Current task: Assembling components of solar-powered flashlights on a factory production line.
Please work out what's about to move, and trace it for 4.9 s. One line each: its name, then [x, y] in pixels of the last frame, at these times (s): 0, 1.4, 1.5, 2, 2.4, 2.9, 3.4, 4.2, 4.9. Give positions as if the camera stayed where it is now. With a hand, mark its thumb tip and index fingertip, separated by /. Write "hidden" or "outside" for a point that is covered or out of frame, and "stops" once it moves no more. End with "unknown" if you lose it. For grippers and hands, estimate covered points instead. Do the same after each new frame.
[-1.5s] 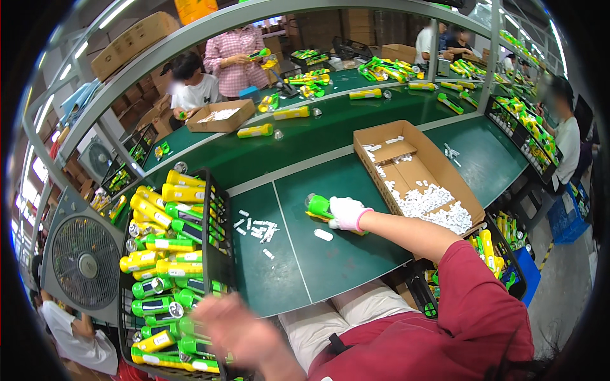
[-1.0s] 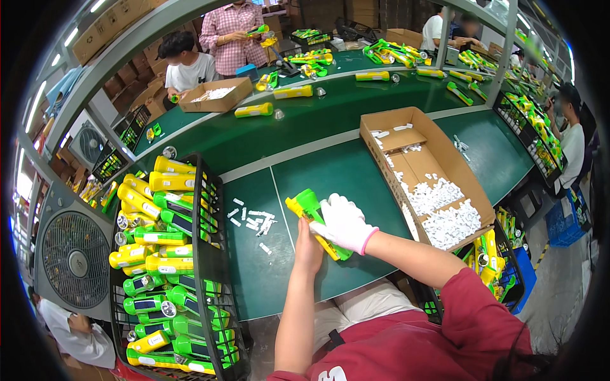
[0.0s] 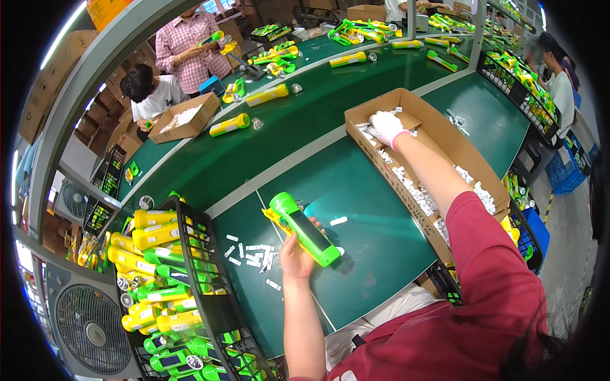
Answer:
green and yellow solar flashlight: [303, 230] [298, 242] [302, 241] [310, 243] [306, 242] [307, 242] [308, 243] [306, 244] [318, 247]
left hand: [293, 233]/[300, 214] [303, 250]/[298, 230] [308, 249]/[302, 229] [318, 252]/[308, 228] [311, 249]/[304, 228] [300, 243]/[305, 228] [314, 250]/[307, 229] [311, 255]/[307, 233] [331, 267]/[318, 235]
right hand: [373, 129]/[375, 128] [303, 235]/[307, 239] [306, 242]/[309, 238] [310, 243]/[305, 239] [305, 243]/[296, 231] [301, 241]/[299, 230] [317, 208]/[315, 205] [302, 228]/[306, 234] [314, 196]/[306, 201]

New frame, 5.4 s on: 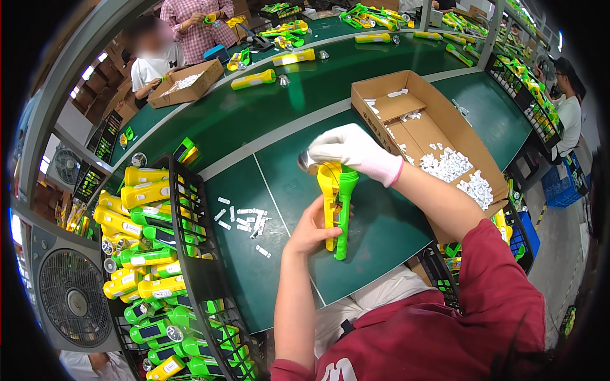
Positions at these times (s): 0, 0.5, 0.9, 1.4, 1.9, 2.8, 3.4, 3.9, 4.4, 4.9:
green and yellow solar flashlight: [336, 207] [329, 204] [295, 191] [294, 191] [291, 191] [296, 189] stops
left hand: [343, 234]/[341, 194] [334, 227]/[339, 192] [308, 204]/[293, 180] [302, 204]/[292, 183] [292, 196]/[290, 182] [304, 197]/[299, 181] [300, 199]/[297, 182] [311, 201]/[297, 179] [313, 204]/[295, 180] [311, 198]/[297, 178]
right hand: [315, 154]/[312, 159] [335, 124]/[341, 139] [297, 194]/[306, 185] [295, 192]/[309, 189] [296, 188]/[306, 188] [296, 185]/[303, 185] [295, 181]/[302, 184] [294, 185]/[297, 184] [299, 197]/[295, 183] [300, 189]/[308, 179]

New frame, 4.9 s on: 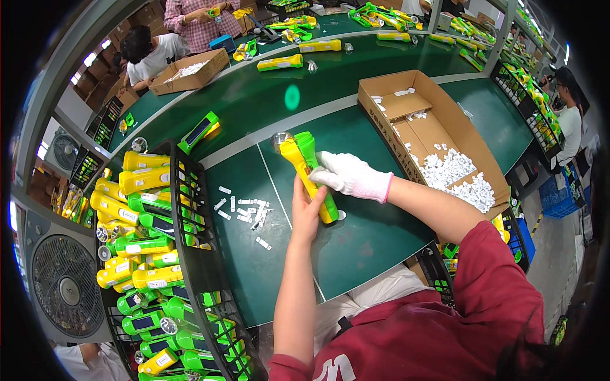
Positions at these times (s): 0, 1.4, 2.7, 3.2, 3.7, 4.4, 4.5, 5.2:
green and yellow solar flashlight: [311, 178] [313, 181] [310, 182] [313, 183] [318, 183] [341, 173] [349, 184] [404, 167]
left hand: [324, 187]/[310, 166] [326, 188]/[302, 170] [324, 188]/[309, 171] [324, 185]/[316, 172] [327, 187]/[322, 171] [339, 183]/[331, 167] [344, 194]/[331, 175] [394, 168]/[383, 153]
right hand: [314, 177]/[321, 168] [320, 171]/[325, 171] [319, 159]/[320, 150] [320, 164]/[318, 159] [323, 170]/[320, 164] [348, 163]/[338, 152] [356, 174]/[344, 164] [411, 159]/[409, 125]

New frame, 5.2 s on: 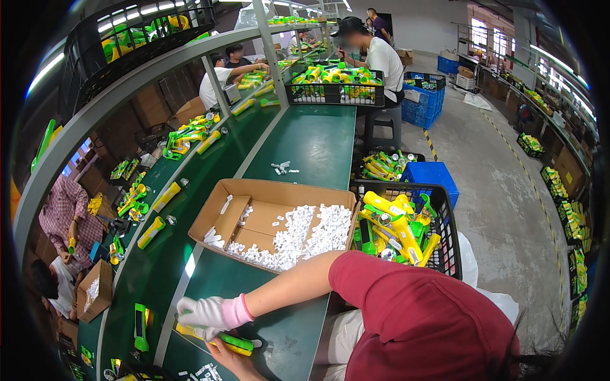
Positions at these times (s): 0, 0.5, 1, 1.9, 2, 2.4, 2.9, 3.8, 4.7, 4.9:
green and yellow solar flashlight: [215, 335] [206, 350] [207, 359] [207, 364] [208, 365] [210, 364] [211, 365] [213, 373] [199, 373] [200, 370]
white plastic switch slider: hidden hidden [200, 357] [200, 362] [203, 363] [203, 360] [204, 361] hidden [189, 370] [189, 369]
left hand: [213, 338]/[207, 328] [209, 348]/[206, 339] [208, 359]/[206, 348] [203, 362]/[206, 354] [202, 362]/[207, 355] [202, 362]/[208, 353] [203, 361]/[210, 354] [201, 376]/[218, 362] [190, 376]/[190, 362] [187, 376]/[190, 359]
right hand: [208, 336]/[188, 324] [190, 339]/[179, 330] [193, 356]/[182, 341] [197, 362]/[184, 349] [195, 361]/[184, 347] [192, 357]/[188, 348] [195, 358]/[189, 349] [177, 353]/[178, 357] [214, 342]/[210, 339] [219, 347]/[216, 344]

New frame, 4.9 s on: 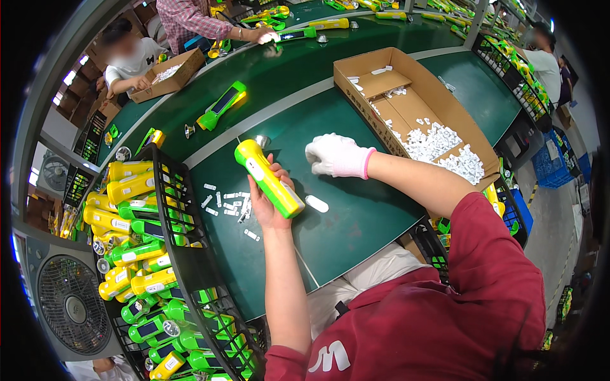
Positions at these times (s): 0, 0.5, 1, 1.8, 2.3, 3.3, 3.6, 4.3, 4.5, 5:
green and yellow solar flashlight: [270, 179] [263, 183] [290, 165] [280, 162] hidden hidden hidden [296, 172] stops
white plastic switch slider: [255, 170] [272, 159] [289, 148] [280, 146] hidden hidden hidden hidden hidden hidden
left hand: [244, 176]/[269, 157] [238, 184]/[264, 153] [274, 160]/[291, 144] [269, 156]/[279, 145] unknown
right hand: [321, 167]/[317, 163] [324, 173]/[325, 162] [402, 78]/[400, 77] [399, 89]/[401, 88] [403, 98]/[403, 97] [414, 113]/[412, 112] [403, 122]/[404, 118] [314, 152]/[313, 148] [305, 158]/[301, 155] [298, 159]/[303, 151]

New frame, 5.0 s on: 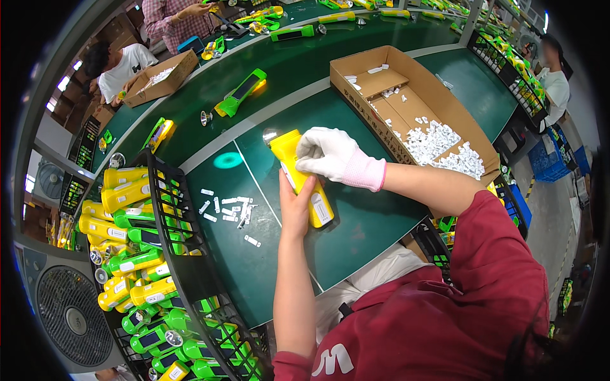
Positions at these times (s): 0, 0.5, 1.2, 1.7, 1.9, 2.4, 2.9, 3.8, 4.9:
green and yellow solar flashlight: [302, 178] [305, 180] [298, 182] [303, 181] [307, 181] [290, 178] [267, 148] [289, 56] [285, 54]
white plastic switch slider: hidden hidden hidden hidden hidden [280, 178] [266, 135] hidden hidden
green and yellow flashlight with open casing: [241, 92] [241, 92] [241, 92] [241, 92] [241, 92] [241, 92] [241, 92] [241, 92] [221, 72]
left hand: [314, 175]/[301, 161] [317, 179]/[304, 160] [307, 178]/[294, 159] [312, 178]/[296, 160] [314, 178]/[298, 161] [295, 178]/[285, 159] [262, 175]/[261, 152] [272, 162]/[271, 151] [271, 165]/[270, 153]
right hand: [303, 164]/[307, 156] [303, 168]/[295, 140] [289, 163]/[284, 137] [293, 167]/[291, 141] [292, 163]/[290, 145] [288, 176]/[291, 144] [284, 169]/[294, 157] [287, 50]/[296, 57] [252, 85]/[244, 82]

